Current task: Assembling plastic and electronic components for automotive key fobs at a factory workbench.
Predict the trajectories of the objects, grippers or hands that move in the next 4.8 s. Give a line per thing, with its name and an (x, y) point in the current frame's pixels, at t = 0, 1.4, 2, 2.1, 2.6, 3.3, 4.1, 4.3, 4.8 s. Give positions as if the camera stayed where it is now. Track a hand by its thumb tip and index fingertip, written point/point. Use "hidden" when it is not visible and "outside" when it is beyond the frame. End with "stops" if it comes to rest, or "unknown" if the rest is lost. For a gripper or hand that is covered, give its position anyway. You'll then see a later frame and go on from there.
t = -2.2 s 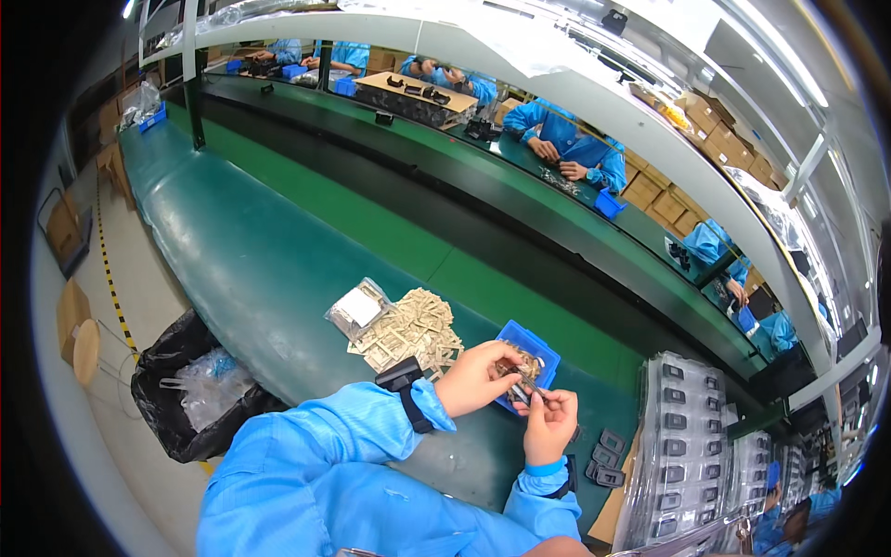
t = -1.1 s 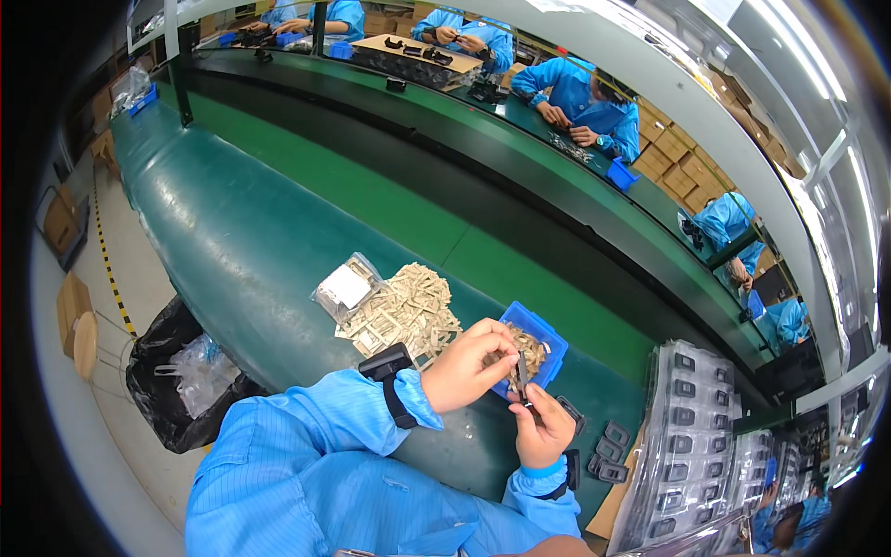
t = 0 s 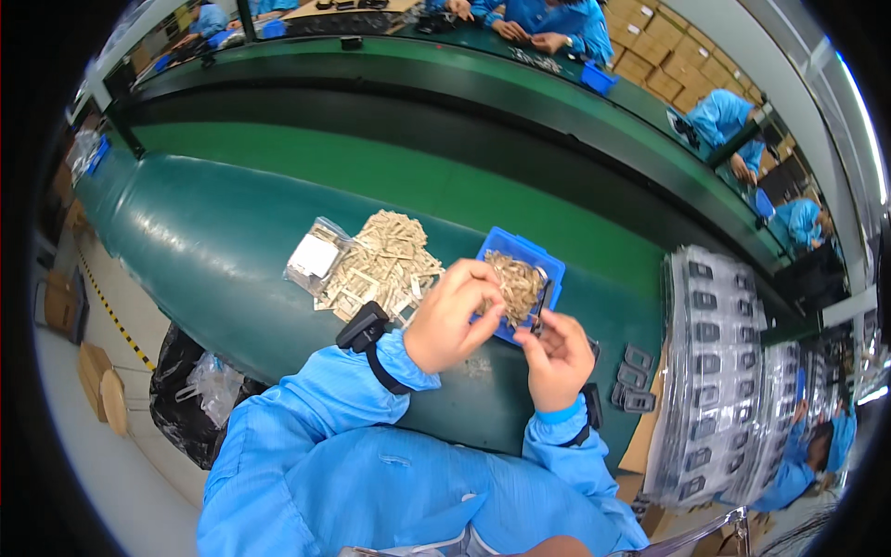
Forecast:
black plastic key fob frame: (542, 306) (511, 337) (511, 340) (511, 342) (512, 354) (551, 323) (556, 304) (527, 321) (516, 328)
left hand: (497, 307)/(494, 299) (500, 343)/(511, 322) (503, 344)/(511, 329) (503, 343)/(512, 330) (506, 342)/(502, 331) (468, 338)/(487, 320) (459, 351)/(480, 309) (490, 335)/(506, 288) (505, 327)/(515, 301)
right hand: (521, 335)/(540, 314) (515, 344)/(519, 330) (517, 346)/(519, 334) (517, 346)/(518, 335) (527, 335)/(523, 324) (576, 312)/(573, 306) (559, 312)/(585, 288) (543, 323)/(557, 291) (519, 336)/(534, 314)

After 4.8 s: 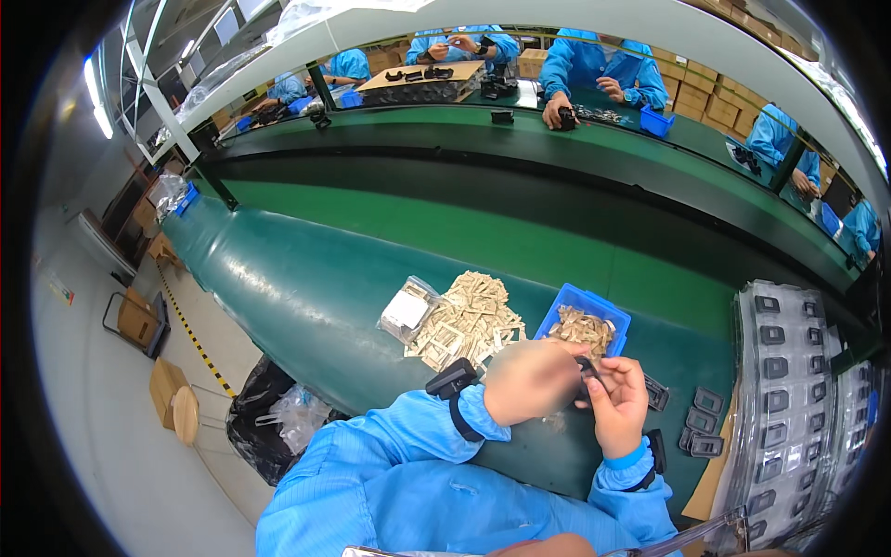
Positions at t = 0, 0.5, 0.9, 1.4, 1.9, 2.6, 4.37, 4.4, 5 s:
black plastic key fob frame: (586, 373) (588, 377) (582, 364) (589, 351) (574, 365) (595, 352) (578, 359) stops
left hand: (575, 372)/(584, 348) (574, 372)/(576, 363) (569, 357)/(571, 346) (575, 375)/(579, 363) (567, 373)/(568, 366) (550, 340)/(553, 331) (573, 380)/(576, 369) (574, 380)/(576, 369) (570, 373)/(570, 365)
right hand: (589, 380)/(604, 360) (601, 375)/(599, 364) (582, 391)/(593, 371) (580, 387)/(586, 367) (576, 390)/(579, 373) (598, 380)/(610, 358) (582, 396)/(589, 378) stops

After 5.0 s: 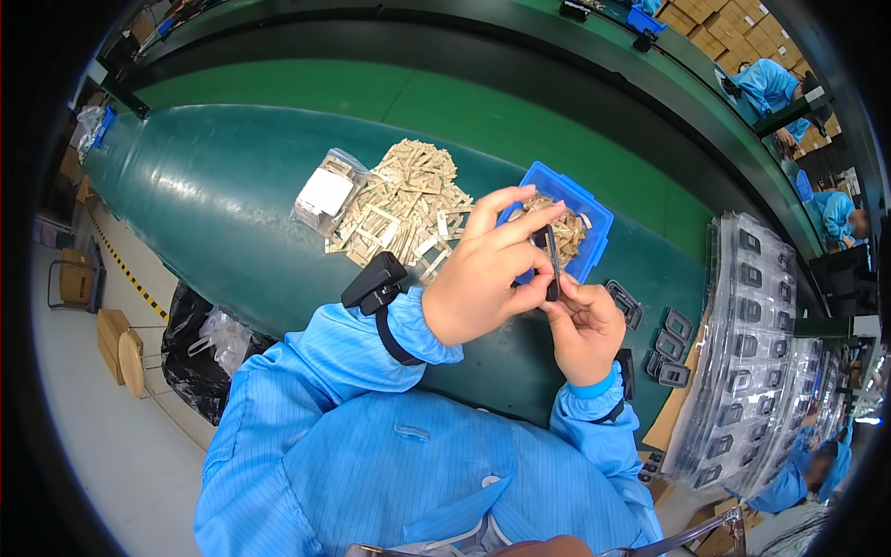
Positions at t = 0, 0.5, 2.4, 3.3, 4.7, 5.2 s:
black plastic key fob frame: (548, 262) (588, 249) (561, 291) (556, 298) (621, 301) (622, 300)
left hand: (538, 279)/(539, 271) (513, 237)/(518, 228) (543, 286)/(559, 267) (548, 293)/(551, 274) (539, 264)/(548, 249) (487, 192)/(495, 182)
right hand: (545, 305)/(556, 285) (580, 284)/(604, 255) (561, 289)/(565, 274) (585, 278)/(558, 276) (644, 302)/(657, 303) (669, 321)/(683, 302)

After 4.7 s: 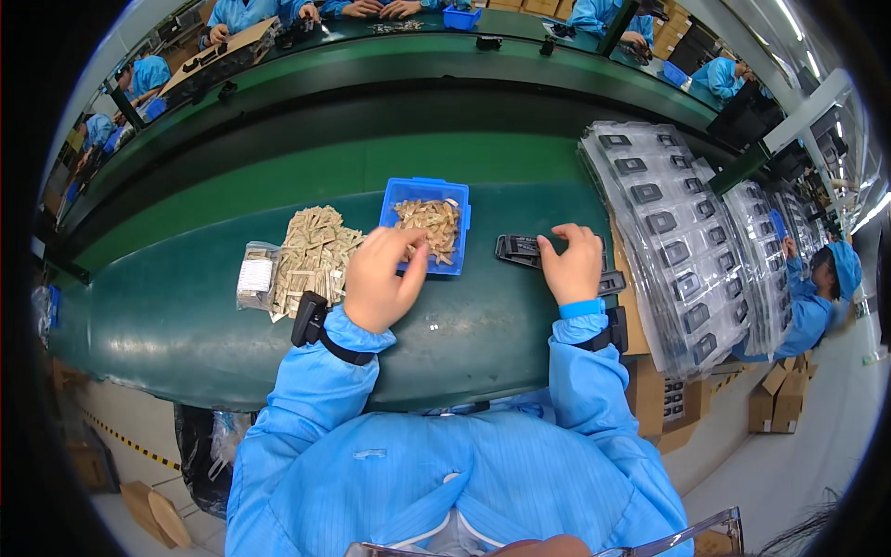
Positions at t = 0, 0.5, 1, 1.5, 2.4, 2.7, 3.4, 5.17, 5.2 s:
black plastic key fob frame: hidden (580, 234) (464, 322) (455, 324) stops
die-cut adhesive gasket with beige backing: hidden hidden hidden (440, 260) (451, 227) (448, 228) (448, 251) (454, 248) (456, 249)
left hand: (420, 250)/(420, 235) (358, 218)/(361, 209) (379, 326)/(369, 320) (389, 311)/(384, 303) (450, 251)/(455, 248) (446, 256)/(449, 251) (443, 261)/(441, 257) (442, 247)/(442, 230) (445, 251)/(444, 233)
right hand: (545, 240)/(557, 235) (585, 245)/(588, 223) (482, 337)/(475, 307) (445, 274)/(450, 273) (465, 251)/(461, 234) (463, 258)/(455, 239) (457, 260)/(455, 247) (463, 252)/(460, 240) (462, 254)/(459, 244)

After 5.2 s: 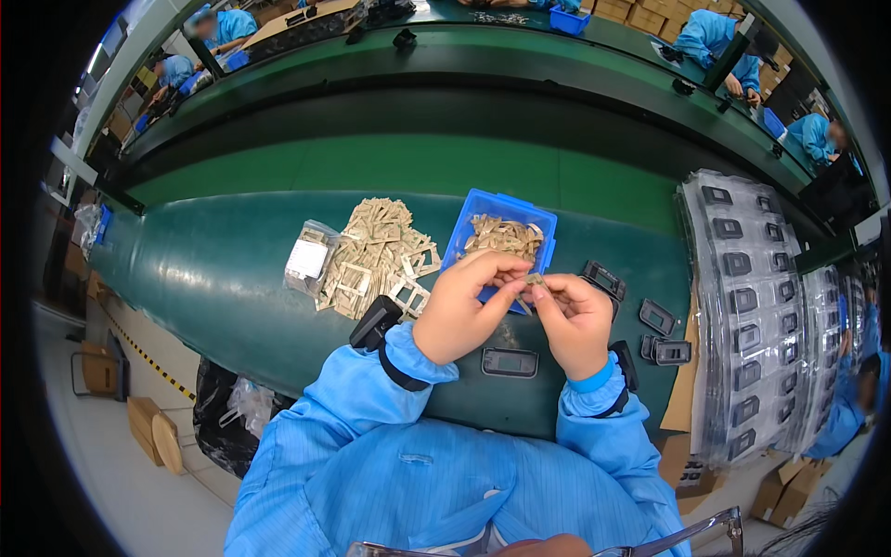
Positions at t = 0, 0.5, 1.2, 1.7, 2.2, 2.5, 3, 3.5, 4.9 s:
die-cut adhesive gasket with beige backing: (530, 284) (530, 283) (542, 273) (505, 309) (510, 359) stops
left hand: (518, 285)/(521, 266) (516, 295)/(521, 278) (502, 274)/(503, 260) (494, 322)/(494, 309) (481, 364)/(485, 342) (491, 381)/(498, 350) (488, 378)/(498, 352) (483, 383)/(495, 369) (493, 368)/(504, 345)
right hand: (536, 291)/(535, 279) (531, 297)/(532, 283) (557, 275)/(549, 265) (522, 346)/(551, 298) (536, 370)/(539, 354) (528, 370)/(528, 353) (523, 376)/(527, 350) (521, 378)/(524, 352) (523, 375)/(524, 363)

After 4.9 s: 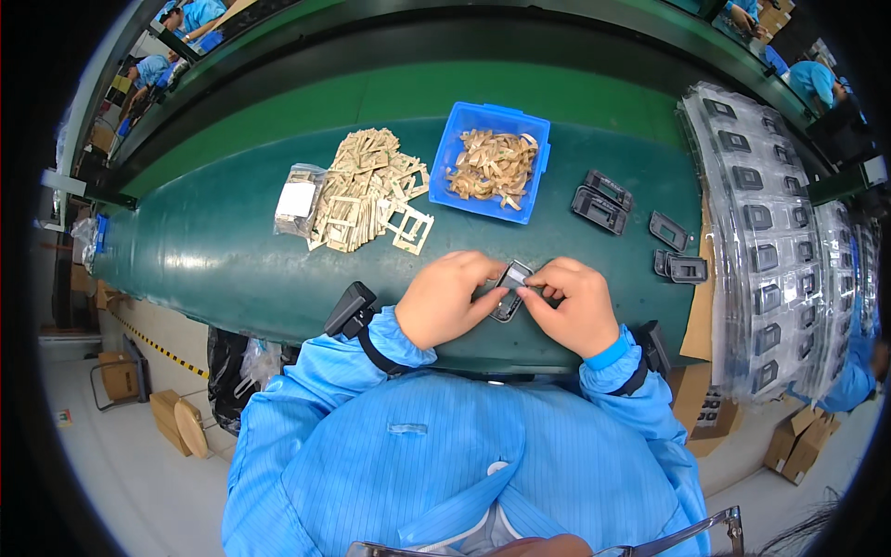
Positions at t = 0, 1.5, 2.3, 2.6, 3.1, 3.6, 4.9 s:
black plastic key fob frame: (511, 291) (511, 185) (553, 160) (526, 191) (522, 206) (523, 213) (525, 222)
die-cut adhesive gasket with beige backing: (512, 285) (511, 185) (553, 160) (526, 190) (522, 206) (523, 213) (524, 222)
left hand: (497, 290)/(507, 265) (492, 178)/(480, 168) (466, 162)/(465, 152) (489, 174)/(490, 148) (522, 222)/(523, 190) (521, 228)/(520, 201) (523, 219)/(524, 202)
right hand: (530, 296)/(530, 283) (532, 212)/(533, 191) (551, 191)/(562, 157) (556, 193)/(541, 174) (531, 216)/(534, 198) (532, 222)/(533, 208) (548, 205)/(538, 203)

